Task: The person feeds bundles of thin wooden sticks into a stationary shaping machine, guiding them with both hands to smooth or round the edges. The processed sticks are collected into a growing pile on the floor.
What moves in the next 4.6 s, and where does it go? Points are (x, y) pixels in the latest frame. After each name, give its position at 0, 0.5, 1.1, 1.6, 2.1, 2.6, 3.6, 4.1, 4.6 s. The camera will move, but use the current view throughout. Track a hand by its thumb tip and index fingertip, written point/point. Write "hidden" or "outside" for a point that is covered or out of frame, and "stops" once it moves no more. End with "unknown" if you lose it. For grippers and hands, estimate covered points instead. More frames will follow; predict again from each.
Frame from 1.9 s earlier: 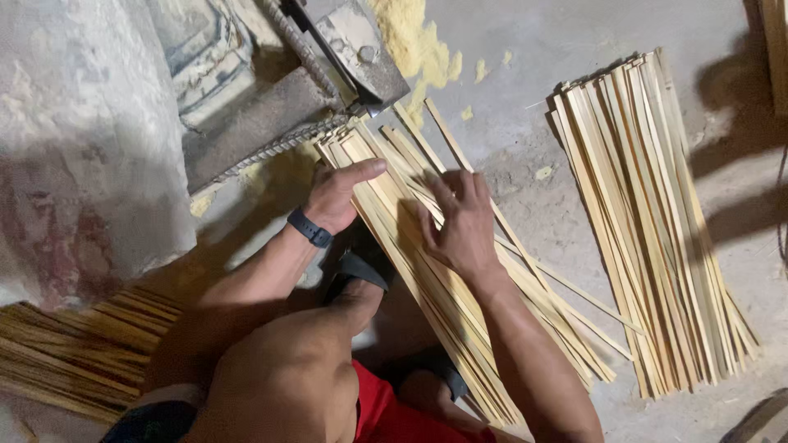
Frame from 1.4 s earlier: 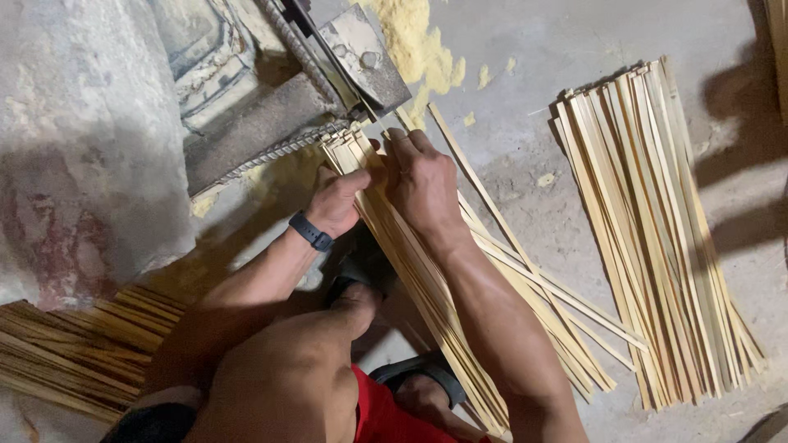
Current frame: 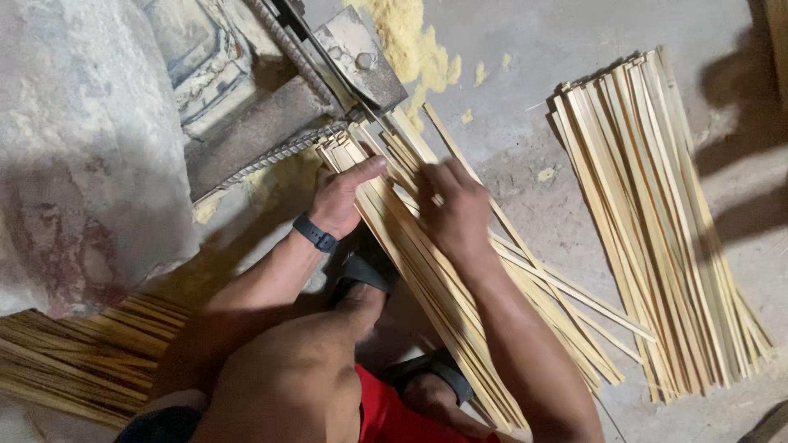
bundle of thin wooden sticks: (421, 278) (419, 279) (419, 279) (417, 282) (412, 262) (419, 268) (424, 283) stops
thin wooden stick: (478, 246) (444, 211) hidden hidden hidden hidden hidden hidden hidden
thin wooden stick: hidden hidden (480, 252) (447, 211) hidden hidden hidden hidden hidden
thin wooden stick: hidden hidden hidden hidden hidden hidden (440, 212) (456, 230) (448, 212)
left hand: (377, 166)/(377, 154) (369, 171)/(374, 162) (373, 171)/(372, 156) (366, 178)/(370, 160) (369, 176)/(374, 163) (361, 179)/(365, 163) (373, 180)/(377, 168) (377, 167)/(385, 161) (371, 180)/(376, 159)
right hand: (415, 170)/(417, 163) (389, 161)/(391, 132) (439, 205)/(433, 206) (391, 147)/(395, 150) (466, 368)/(439, 332) outside (404, 165)/(399, 141) (418, 178)/(410, 152) (403, 168)/(406, 143)

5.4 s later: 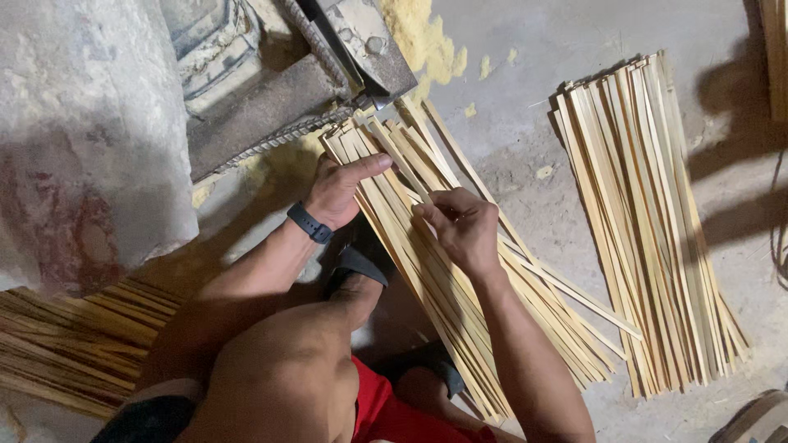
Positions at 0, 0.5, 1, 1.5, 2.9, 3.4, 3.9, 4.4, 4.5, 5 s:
thin wooden stick: (465, 256) (472, 225) (473, 237) (440, 201) hidden hidden hidden hidden hidden hidden
thin wooden stick: hidden hidden hidden hidden (461, 226) (483, 253) hidden hidden hidden hidden
thin wooden stick: hidden hidden hidden hidden hidden hidden (470, 259) (444, 208) (436, 194) (463, 224)
right hand: (422, 206)/(425, 202) (435, 178)/(430, 166) (421, 170)/(422, 147) (386, 160)/(394, 130) (420, 173)/(419, 157) (431, 192)/(435, 170) (430, 205)/(424, 188) (403, 162)/(404, 127) (398, 165)/(399, 117) (418, 168)/(419, 151)

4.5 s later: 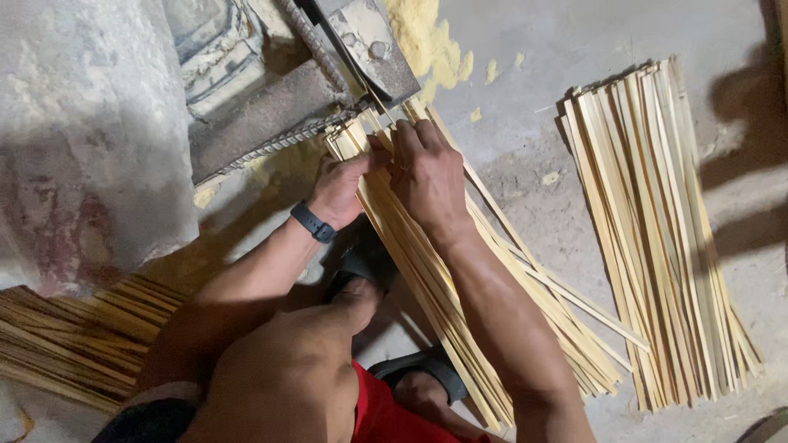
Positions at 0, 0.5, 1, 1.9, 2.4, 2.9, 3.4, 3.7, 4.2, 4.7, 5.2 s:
thin wooden stick: (438, 199) (466, 231) (486, 261) hidden hidden hidden hidden hidden hidden hidden hidden
thin wooden stick: hidden hidden hidden (470, 244) (446, 210) hidden hidden hidden hidden hidden hidden
thin wooden stick: hidden hidden hidden hidden hidden (455, 233) (473, 247) (450, 215) hidden hidden hidden
thin wooden stick: hidden hidden hidden hidden hidden hidden hidden hidden hidden (446, 210) (455, 224)
left hand: (377, 157)/(385, 149) (381, 168)/(386, 146) (387, 162)/(391, 154) (388, 162)/(390, 148) (377, 160)/(383, 155) (381, 164)/(391, 155) (377, 162)/(387, 159) (374, 165)/(380, 159) (387, 153)/(392, 148) (378, 169)/(384, 162) (376, 178)/(384, 156)
right hand: (401, 170)/(403, 122) (421, 173)/(423, 156) (433, 194)/(431, 173) (435, 200)/(428, 173) (412, 169)/(406, 137) (427, 198)/(431, 172) (431, 185)/(426, 181) (410, 156)/(411, 168) (433, 204)/(438, 177) (404, 163)/(404, 146) (414, 164)/(411, 147)

